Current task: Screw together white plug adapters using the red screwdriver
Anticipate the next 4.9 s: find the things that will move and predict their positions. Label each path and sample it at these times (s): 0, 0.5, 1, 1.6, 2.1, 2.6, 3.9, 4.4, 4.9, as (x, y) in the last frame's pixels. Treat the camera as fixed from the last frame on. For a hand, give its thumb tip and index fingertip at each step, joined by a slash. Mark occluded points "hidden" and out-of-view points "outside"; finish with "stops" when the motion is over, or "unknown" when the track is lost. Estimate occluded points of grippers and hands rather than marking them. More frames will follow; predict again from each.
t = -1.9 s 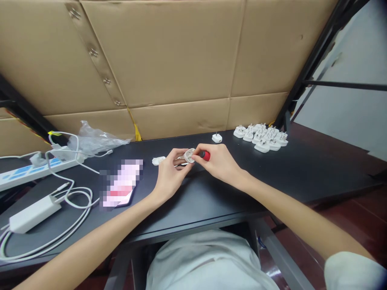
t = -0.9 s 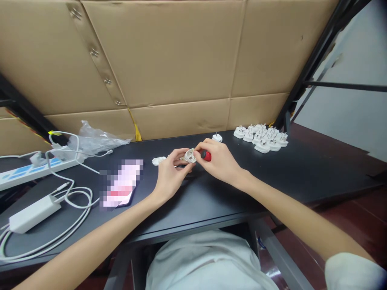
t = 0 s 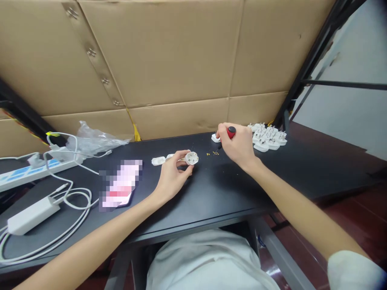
red screwdriver: (227, 137) (218, 140) (218, 144) (218, 144) (221, 143) (222, 142) (220, 142) (214, 135) (217, 134)
small brass screw: (209, 154) (207, 154) (199, 160) (198, 161) (197, 161) (196, 162) (196, 162) (193, 158) (198, 157)
left hand: (195, 165)/(192, 154) (193, 167)/(191, 156) (194, 172)/(195, 163) (193, 168)/(193, 166) (195, 165)/(196, 163) (193, 163)/(195, 166) (194, 164)/(195, 166) (193, 160)/(192, 162) (194, 170)/(193, 163)
right hand: (219, 125)/(219, 141) (211, 130)/(214, 144) (215, 123)/(212, 143) (215, 123)/(211, 143) (220, 120)/(214, 141) (222, 118)/(215, 141) (216, 120)/(212, 135) (206, 134)/(208, 131) (210, 128)/(213, 132)

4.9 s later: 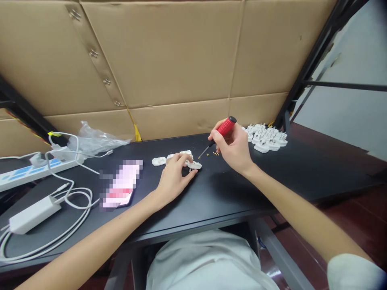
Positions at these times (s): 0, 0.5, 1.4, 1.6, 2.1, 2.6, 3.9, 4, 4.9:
right hand: (210, 129)/(214, 133) (212, 130)/(215, 133) (206, 137)/(210, 139) (205, 138)/(210, 139) (203, 139)/(210, 132) (218, 134)/(211, 116) (223, 132)/(219, 123) stops

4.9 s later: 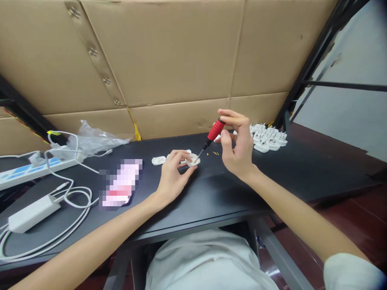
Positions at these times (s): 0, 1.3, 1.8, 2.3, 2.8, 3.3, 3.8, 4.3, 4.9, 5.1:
right hand: (222, 132)/(221, 122) (218, 131)/(216, 114) (220, 131)/(216, 117) (221, 131)/(217, 117) (219, 132)/(217, 118) (220, 131)/(221, 121) (213, 132)/(219, 123) stops

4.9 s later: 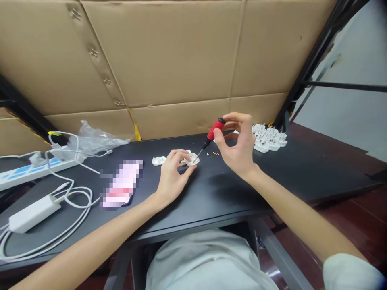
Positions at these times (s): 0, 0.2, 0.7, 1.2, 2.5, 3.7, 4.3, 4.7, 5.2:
white plug adapter: (192, 160) (192, 159) (192, 159) (193, 159) (193, 161) (193, 161) (194, 167) (192, 172) (192, 174)
red screwdriver: (211, 135) (212, 136) (213, 138) (214, 138) (210, 136) (212, 136) (216, 138) (217, 139) (220, 139)
small brass screw: hidden hidden hidden hidden hidden (204, 152) (197, 160) stops
right hand: (215, 131)/(222, 122) (214, 132)/(222, 122) (213, 132)/(221, 124) (212, 132)/(220, 122) (207, 133)/(207, 126) (209, 130)/(212, 135) (218, 125)/(217, 132) (222, 124)/(219, 131) (226, 124)/(222, 132)

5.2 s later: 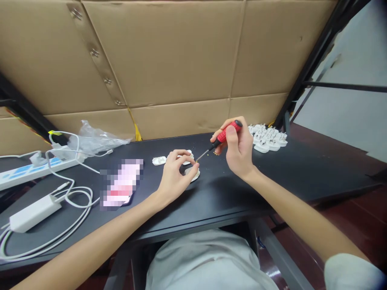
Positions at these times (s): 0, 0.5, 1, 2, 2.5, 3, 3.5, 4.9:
left hand: (196, 164)/(195, 167) (196, 164)/(196, 165) (196, 164)/(197, 166) (195, 179)/(194, 169) (200, 171)/(197, 165) (197, 164)/(198, 166) (198, 163)/(198, 166) (191, 173)/(193, 173)

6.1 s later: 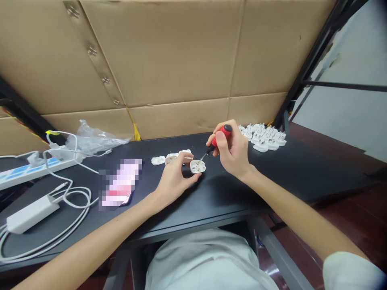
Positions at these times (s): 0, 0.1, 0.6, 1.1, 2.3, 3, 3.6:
right hand: (215, 132)/(215, 136) (215, 132)/(216, 136) (216, 132)/(217, 137) (216, 132)/(216, 136) (214, 134)/(217, 124) (213, 134)/(224, 119) (221, 132)/(226, 121)

